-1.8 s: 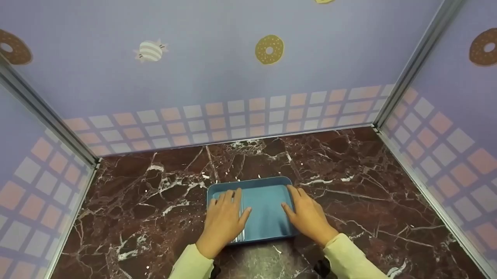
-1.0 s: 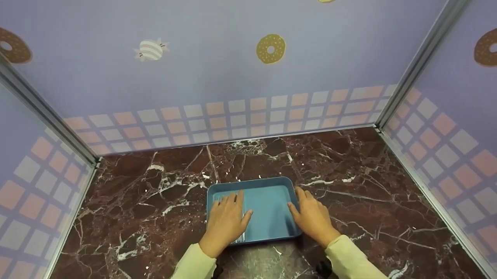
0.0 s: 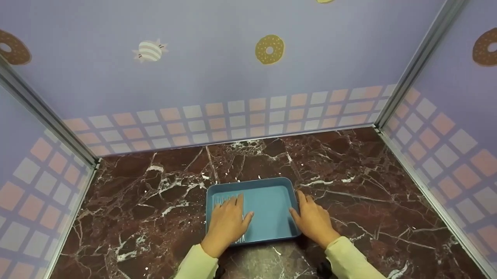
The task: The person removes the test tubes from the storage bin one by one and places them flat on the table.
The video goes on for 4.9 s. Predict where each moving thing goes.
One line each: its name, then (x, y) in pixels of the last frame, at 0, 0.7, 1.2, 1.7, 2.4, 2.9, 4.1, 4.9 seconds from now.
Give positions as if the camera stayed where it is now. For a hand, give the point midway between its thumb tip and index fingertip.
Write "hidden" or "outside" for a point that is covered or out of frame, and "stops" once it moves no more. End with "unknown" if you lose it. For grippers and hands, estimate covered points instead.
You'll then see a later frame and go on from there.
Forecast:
right hand: (292, 197) (289, 200) (283, 208) (284, 212) stops

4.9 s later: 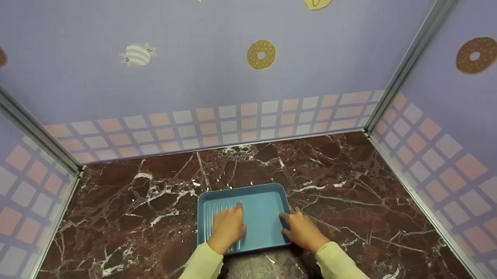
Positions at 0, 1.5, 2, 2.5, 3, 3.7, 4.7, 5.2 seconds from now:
clear glass test tube: (238, 225) (239, 224) (239, 223) (237, 222) (234, 223) (229, 224) (227, 223) (224, 223)
left hand: (237, 211) (236, 214) (235, 217) (233, 219) (229, 219) (223, 221) (222, 219) (219, 219)

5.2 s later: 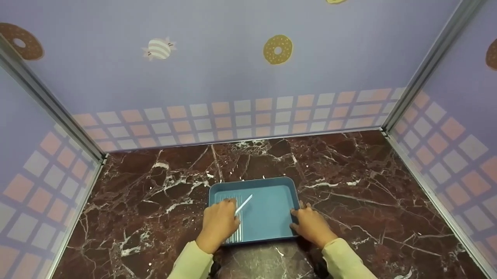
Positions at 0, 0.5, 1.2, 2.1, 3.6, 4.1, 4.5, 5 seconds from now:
clear glass test tube: (235, 213) (233, 211) (224, 209) (222, 210) (209, 211) stops
left hand: (230, 210) (227, 209) (219, 207) (217, 208) (206, 209) stops

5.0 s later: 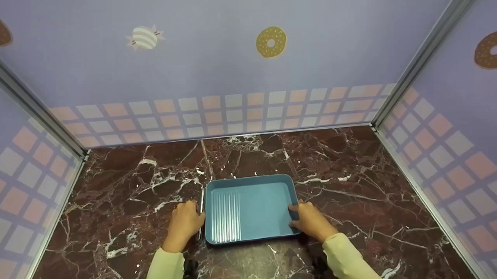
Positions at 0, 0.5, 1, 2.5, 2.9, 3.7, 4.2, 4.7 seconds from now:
left hand: (197, 210) (197, 211) (198, 210) (199, 208) (199, 208) (200, 206) (205, 205) (208, 204)

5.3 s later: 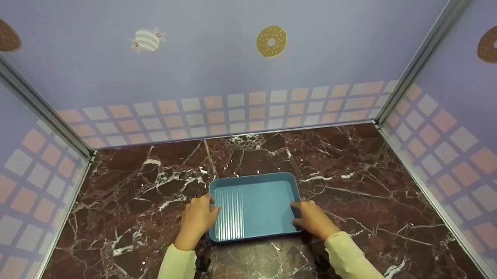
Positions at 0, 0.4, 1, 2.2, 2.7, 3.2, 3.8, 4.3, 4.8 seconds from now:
left hand: (215, 202) (218, 203) (221, 203) (230, 206) (231, 207) (233, 208) (235, 209) stops

